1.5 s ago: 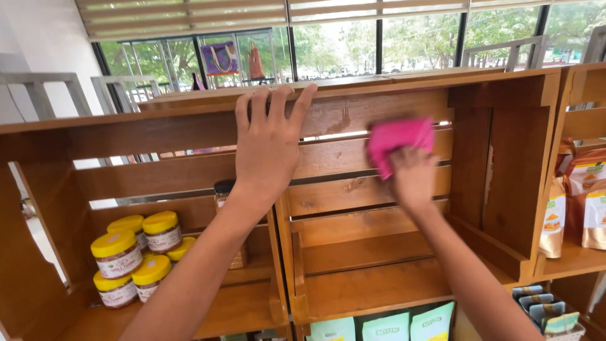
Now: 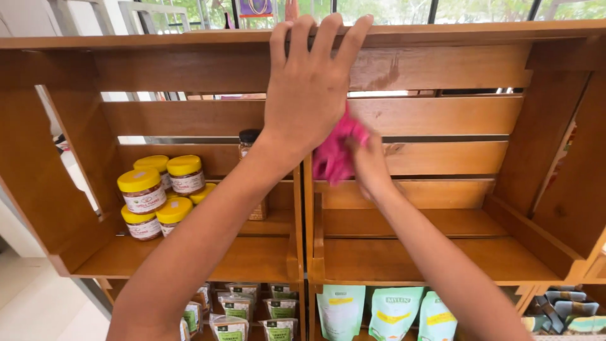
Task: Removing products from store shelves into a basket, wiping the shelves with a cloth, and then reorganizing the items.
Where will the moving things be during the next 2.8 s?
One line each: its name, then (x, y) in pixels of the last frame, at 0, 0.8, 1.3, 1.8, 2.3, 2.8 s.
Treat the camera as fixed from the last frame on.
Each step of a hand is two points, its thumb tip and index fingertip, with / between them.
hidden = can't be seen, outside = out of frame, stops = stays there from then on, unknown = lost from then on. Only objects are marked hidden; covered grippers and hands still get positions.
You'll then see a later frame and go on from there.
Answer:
pink cloth: (336, 149) (333, 233) (349, 175) (451, 155) (476, 157) (452, 215)
left hand: (328, 61)/(361, 13) (355, 65)/(344, 17) (359, 67)/(347, 23) (349, 65)/(342, 27) unknown
right hand: (337, 149)/(327, 135) (349, 236)/(332, 228) (355, 201)/(334, 184) (442, 181)/(425, 155) (463, 193)/(454, 151) (458, 250)/(430, 228)

